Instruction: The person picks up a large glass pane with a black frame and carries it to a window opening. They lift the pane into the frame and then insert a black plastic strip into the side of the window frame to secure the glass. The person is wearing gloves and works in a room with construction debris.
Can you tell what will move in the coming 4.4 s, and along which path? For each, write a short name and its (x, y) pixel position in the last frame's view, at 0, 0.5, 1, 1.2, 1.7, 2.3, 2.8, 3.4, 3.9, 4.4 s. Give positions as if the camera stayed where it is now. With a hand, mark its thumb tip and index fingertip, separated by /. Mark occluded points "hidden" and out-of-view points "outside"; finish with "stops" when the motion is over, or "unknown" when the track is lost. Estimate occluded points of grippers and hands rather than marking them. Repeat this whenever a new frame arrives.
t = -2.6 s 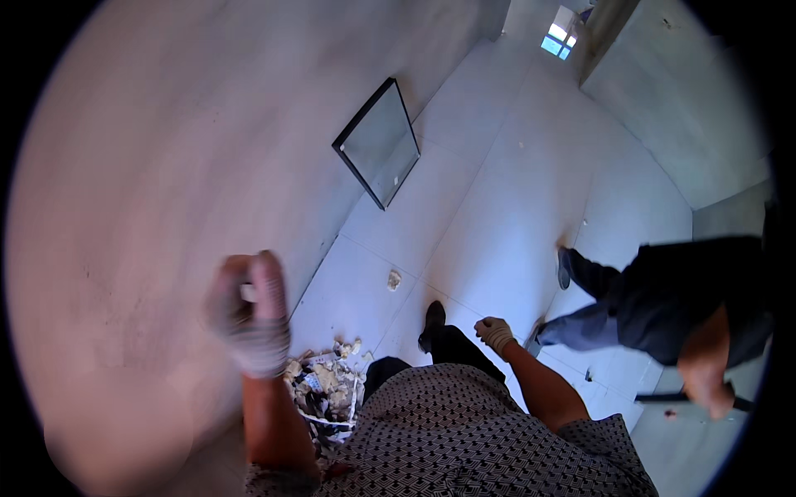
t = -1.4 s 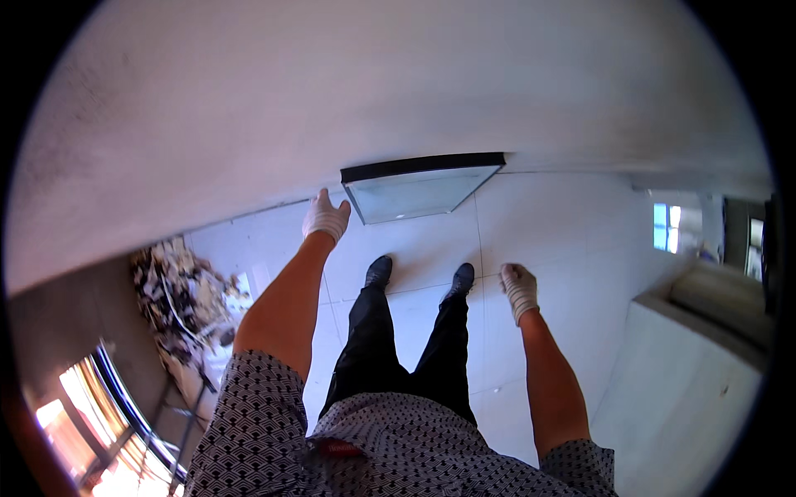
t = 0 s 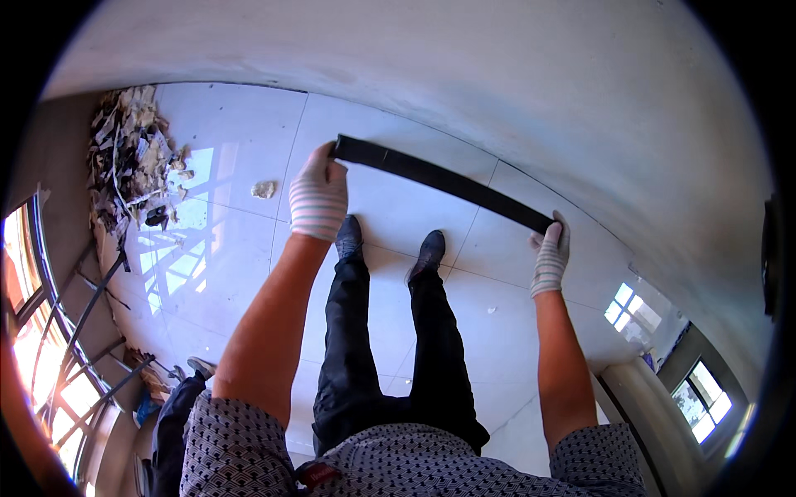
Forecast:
black-framed glass pane: (448, 183) (410, 211) (402, 225) (402, 228) (399, 232) (379, 244) (374, 250) stops
left hand: (332, 161)/(333, 146) (293, 230)/(322, 219) (289, 257)/(319, 246) (297, 264)/(318, 257) (329, 276)/(334, 268) (391, 307)/(393, 302) (376, 315)/(380, 311) (378, 319)/(380, 315) (389, 323)/(386, 318) (389, 323)/(387, 319)
right hand: (557, 220)/(554, 214) (520, 269)/(521, 264) (488, 287)/(484, 290) (481, 293)/(478, 300) (480, 303)/(474, 307) (453, 321)/(448, 326) (441, 334)/(435, 331) (435, 349)/(430, 335) (441, 342)/(434, 339) (442, 338)/(434, 342)

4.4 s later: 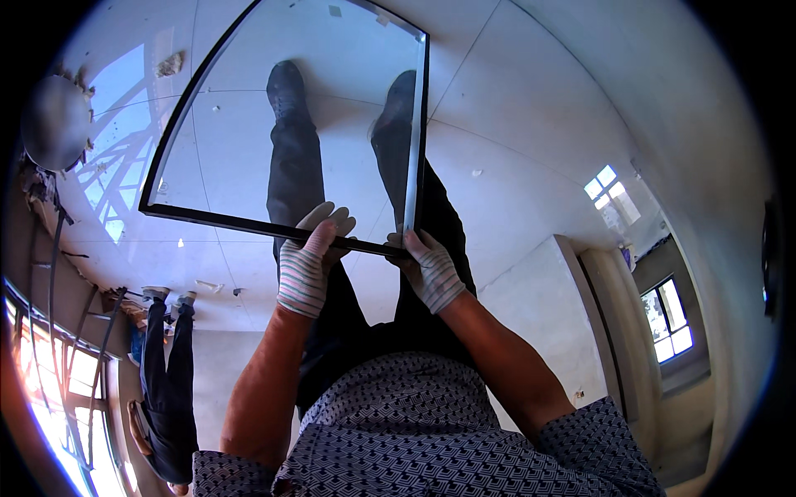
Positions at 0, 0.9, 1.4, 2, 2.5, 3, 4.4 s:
right hand: (410, 229)/(400, 230) (412, 232)/(400, 231) (412, 235)/(399, 232) (405, 229)/(397, 230) (402, 235)/(396, 230) (404, 240)/(397, 232) (411, 127)/(427, 129)

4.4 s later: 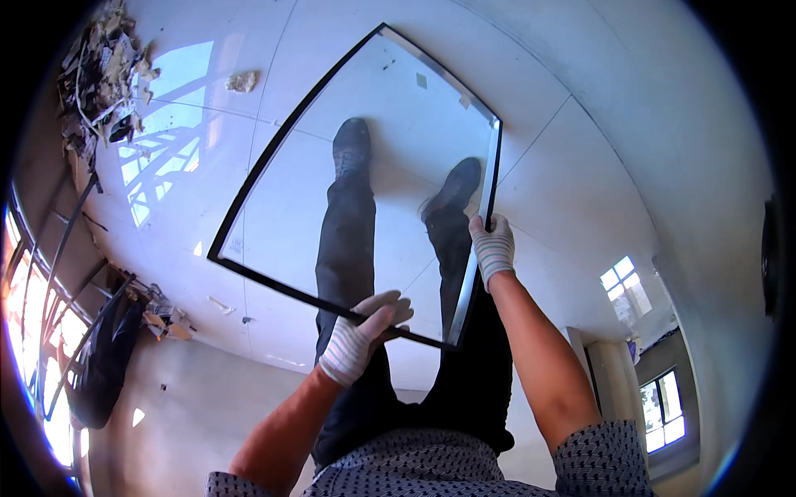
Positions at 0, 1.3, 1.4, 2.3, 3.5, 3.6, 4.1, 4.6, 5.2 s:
small white protective pad: (464, 102) (464, 102) (464, 102) (464, 102) (467, 102) (467, 104) (471, 110) (466, 104) (494, 70)
left hand: (389, 307)/(395, 295) (378, 321)/(390, 295) (378, 326)/(389, 299) (377, 339)/(388, 303) (377, 344)/(390, 303) (377, 345)/(389, 304) (375, 348)/(392, 308) stops
right hand: (472, 218)/(484, 222) (474, 107)/(476, 107) (477, 106)/(478, 107) (477, 105)/(477, 108) (479, 107)/(479, 109) (478, 108)/(480, 109) (476, 110)/(479, 112) (471, 106)/(475, 110) (503, 83)/(503, 82)

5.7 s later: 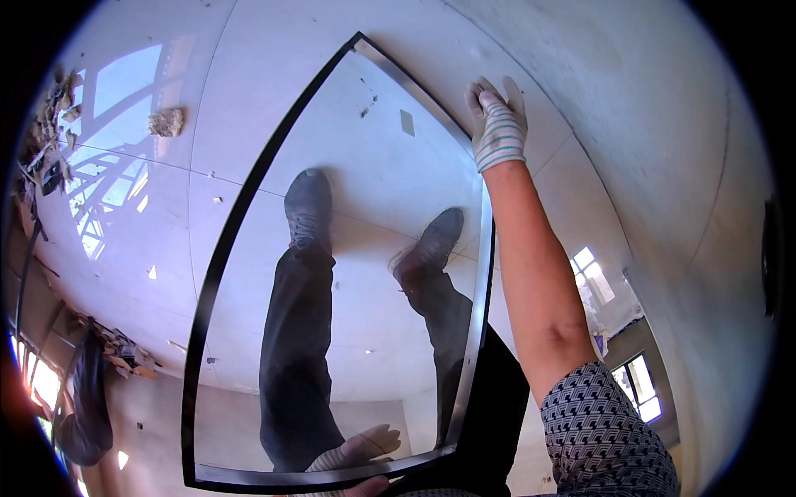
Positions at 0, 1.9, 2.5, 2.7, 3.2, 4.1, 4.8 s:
right hand: (490, 86)/(497, 84) (372, 95)/(394, 124) (368, 103)/(389, 134) (356, 116)/(390, 146) (366, 92)/(396, 117) (370, 88)/(392, 112) (365, 78)/(398, 99)

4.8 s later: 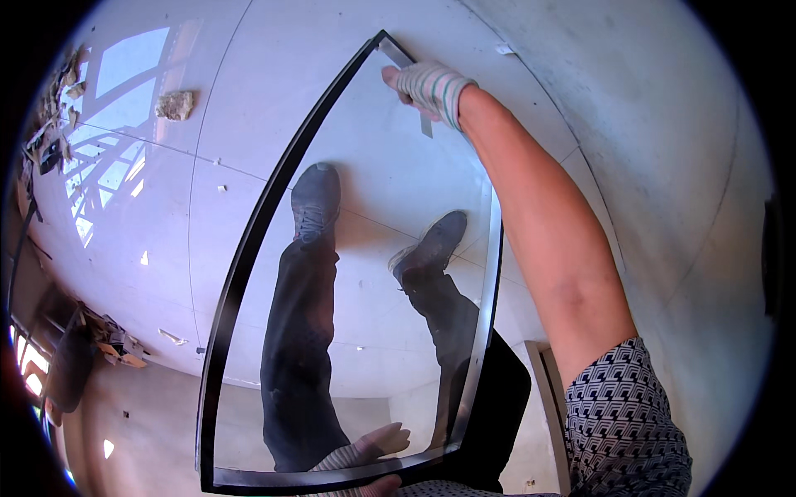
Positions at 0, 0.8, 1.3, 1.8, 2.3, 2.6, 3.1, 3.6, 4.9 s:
black-framed glass pane: hidden hidden hidden hidden hidden (365, 263) (366, 276) (319, 264) (315, 254)
right hand: (383, 79)/(414, 103) (382, 127)/(395, 107) (375, 115)/(381, 101) (389, 100)/(400, 82) (411, 125)/(418, 104) (491, 219)/(483, 230) (507, 226)/(491, 251) (465, 244)/(449, 261) (596, 145)/(563, 149)

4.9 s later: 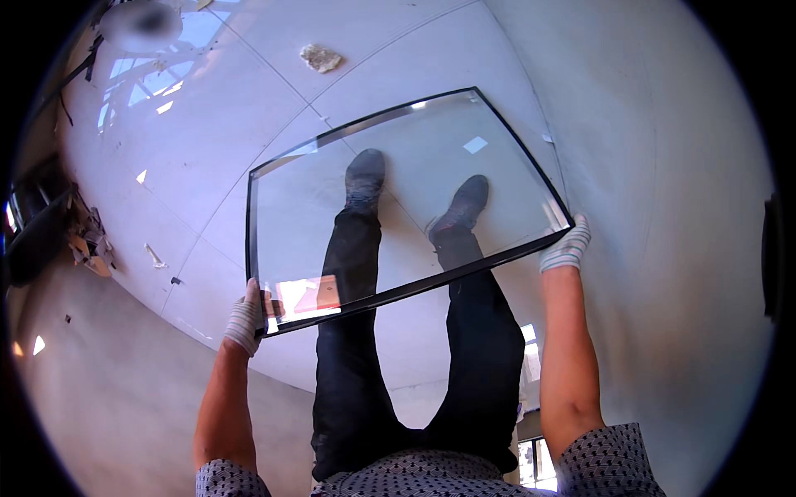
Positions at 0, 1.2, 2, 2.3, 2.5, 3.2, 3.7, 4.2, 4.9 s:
black-framed glass pane: (398, 211) (425, 213) (431, 219) (434, 216) (431, 215) (394, 197) (384, 247) (305, 198) (48, 128)
left hand: (254, 278)/(268, 295) (248, 270)/(261, 291) (242, 270)/(255, 293) (247, 263)/(256, 285) (246, 264)/(259, 286) (266, 261)/(279, 278) (280, 333)/(298, 340) (201, 319)/(229, 318) (55, 266)/(78, 272)
right hand: (581, 212)/(560, 210) (495, 144)/(507, 143) (477, 104)/(490, 102) (492, 108)/(501, 108) (535, 118)/(520, 132) (532, 152)/(546, 169) (530, 176)/(543, 198) (537, 102)/(548, 134) unknown

